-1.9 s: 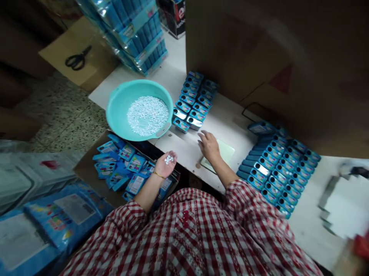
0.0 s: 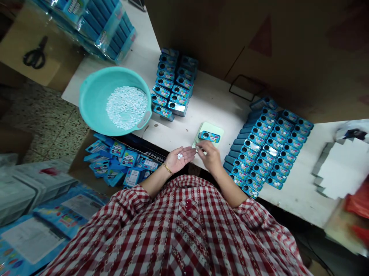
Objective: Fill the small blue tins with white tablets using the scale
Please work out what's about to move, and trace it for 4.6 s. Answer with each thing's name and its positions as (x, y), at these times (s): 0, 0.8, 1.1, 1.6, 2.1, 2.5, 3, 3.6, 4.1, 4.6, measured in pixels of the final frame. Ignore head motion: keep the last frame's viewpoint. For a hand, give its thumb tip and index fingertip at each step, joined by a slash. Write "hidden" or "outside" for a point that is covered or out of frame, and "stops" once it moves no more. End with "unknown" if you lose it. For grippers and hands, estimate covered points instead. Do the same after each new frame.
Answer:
small blue tin: (209, 136) (209, 136) (209, 136) (209, 136) (196, 138) (197, 133) (203, 134) (207, 136) (213, 137) (213, 137)
handful of white tablets: (180, 156) hidden hidden (185, 160) (186, 146) (186, 136) (190, 133) (193, 137) (181, 140) (177, 163)
left hand: (183, 148)/(190, 147) (180, 151)/(191, 150) (177, 153)/(190, 154) (185, 151)/(187, 155) (184, 130)/(191, 129) (186, 129)/(189, 128) (192, 126)/(193, 127) (193, 128)/(197, 127) (180, 133)/(185, 131) (180, 154)/(186, 152)
right hand: (197, 148)/(194, 146) (182, 166)/(177, 162) (181, 169)/(177, 169) (203, 152)/(206, 141) (203, 143)/(200, 134) (194, 142)/(187, 135) (199, 144)/(190, 136) (207, 144)/(200, 135) (216, 140)/(220, 133) (182, 165)/(177, 159)

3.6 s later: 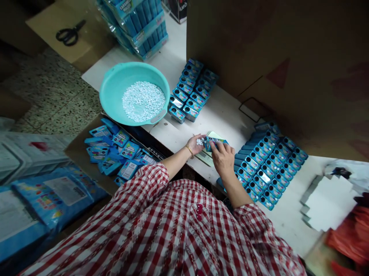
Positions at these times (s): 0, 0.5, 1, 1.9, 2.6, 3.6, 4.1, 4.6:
handful of white tablets: (200, 142) (188, 142) (180, 164) (185, 162) (195, 143) (183, 155) (177, 167) (179, 166)
left hand: (202, 134)/(206, 134) (189, 136)/(194, 135) (184, 156)/(190, 155) (187, 155)/(190, 156) (197, 136)/(202, 135) (186, 149)/(190, 148) (181, 161)/(185, 161) (182, 160)/(185, 160)
right hand: (214, 151)/(209, 141) (221, 149)/(226, 144) (185, 166)/(181, 159) (205, 163)/(207, 156) (213, 154)/(212, 143) (203, 164)/(201, 156) (182, 173)/(180, 173) (195, 165)/(193, 158)

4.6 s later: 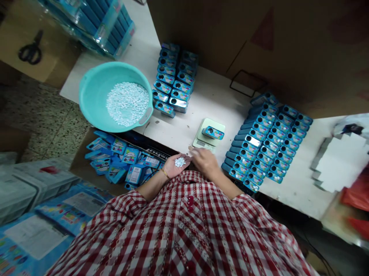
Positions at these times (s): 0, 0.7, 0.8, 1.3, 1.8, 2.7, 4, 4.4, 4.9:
small blue tin: (213, 133) (165, 121) stops
small blue tin: hidden hidden hidden hidden hidden (214, 151) (214, 133) (214, 132) (216, 135)
handful of white tablets: (180, 162) (140, 133) (135, 131) (128, 144) (167, 149) (175, 154) (185, 160) (188, 145) (191, 141)
left hand: (182, 155)/(184, 155) (135, 124)/(139, 126) (129, 121)/(132, 125) (121, 135)/(125, 141) (167, 140)/(169, 143) (177, 145)/(179, 149) (189, 154)/(191, 154) (189, 138)/(193, 139) (191, 133)/(195, 133)
right hand: (194, 157)/(191, 151) (168, 125)/(168, 121) (167, 125)/(166, 119) (213, 133)/(213, 128) (234, 176)/(234, 169) (217, 156)/(217, 148) (189, 164)/(186, 161) (219, 136)/(218, 135) (217, 138)/(220, 130)

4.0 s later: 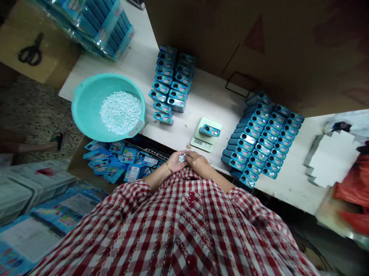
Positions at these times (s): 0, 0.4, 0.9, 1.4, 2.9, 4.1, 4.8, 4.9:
small blue tin: (210, 131) (210, 130) (212, 133) (198, 128) (209, 131) stops
handful of white tablets: (182, 158) (185, 143) (188, 139) hidden (176, 151) (184, 145) (180, 145) (178, 146)
left hand: (186, 151)/(188, 151) (186, 136)/(190, 137) (188, 131)/(191, 131) (188, 120)/(190, 123) (180, 145)/(182, 144) (184, 138)/(187, 139) (181, 140)/(183, 140) (179, 140)/(181, 140)
right hand: (187, 161)/(183, 158) (215, 134)/(214, 132) (213, 136)/(216, 128) (189, 134)/(184, 130) (180, 156)/(177, 153) (207, 131)/(204, 129) (216, 126)/(214, 125) (220, 127)/(218, 126)

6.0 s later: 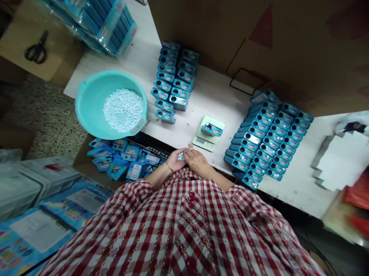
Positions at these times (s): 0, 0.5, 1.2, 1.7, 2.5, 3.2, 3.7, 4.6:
small blue tin: (212, 130) (212, 130) (211, 129) (175, 130) (165, 124) stops
handful of white tablets: (181, 156) (190, 150) (191, 143) (163, 149) (163, 139) (184, 146) (185, 154) (185, 141)
left hand: (186, 149)/(188, 148) (194, 144)/(195, 144) (191, 136)/(195, 136) (161, 142)/(164, 141) (163, 134)/(164, 132) (184, 140)/(188, 140) (187, 149)/(190, 148) (186, 133)/(189, 134)
right hand: (186, 158)/(183, 156) (195, 147)/(193, 145) (211, 130)/(212, 124) (177, 133)/(177, 127) (238, 169)/(238, 166) (212, 138)/(210, 135) (187, 164)/(184, 163) (212, 137)/(213, 130)

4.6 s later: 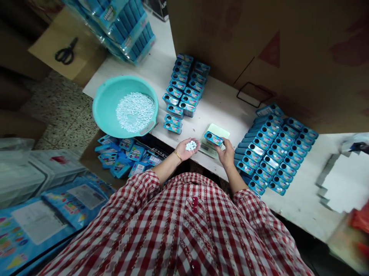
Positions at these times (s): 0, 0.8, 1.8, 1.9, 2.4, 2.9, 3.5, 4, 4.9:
handful of white tablets: (191, 146) (198, 138) (198, 142) (201, 140) (196, 139) (192, 147) (184, 159) (199, 143) (183, 156)
left hand: (192, 138)/(195, 139) (198, 130)/(200, 130) (201, 134)/(205, 133) (203, 132)/(206, 131) (196, 133)/(199, 131) (193, 140)/(196, 139) (189, 151)/(195, 149) (200, 137)/(205, 134) (188, 149)/(190, 148)
right hand: (217, 145)/(218, 138) (219, 144)/(219, 133) (204, 143)/(200, 138) (210, 139)/(205, 135) (216, 137)/(212, 134) (212, 143)/(207, 140) (191, 159)/(186, 155) (214, 138)/(211, 137) (190, 156)/(186, 154)

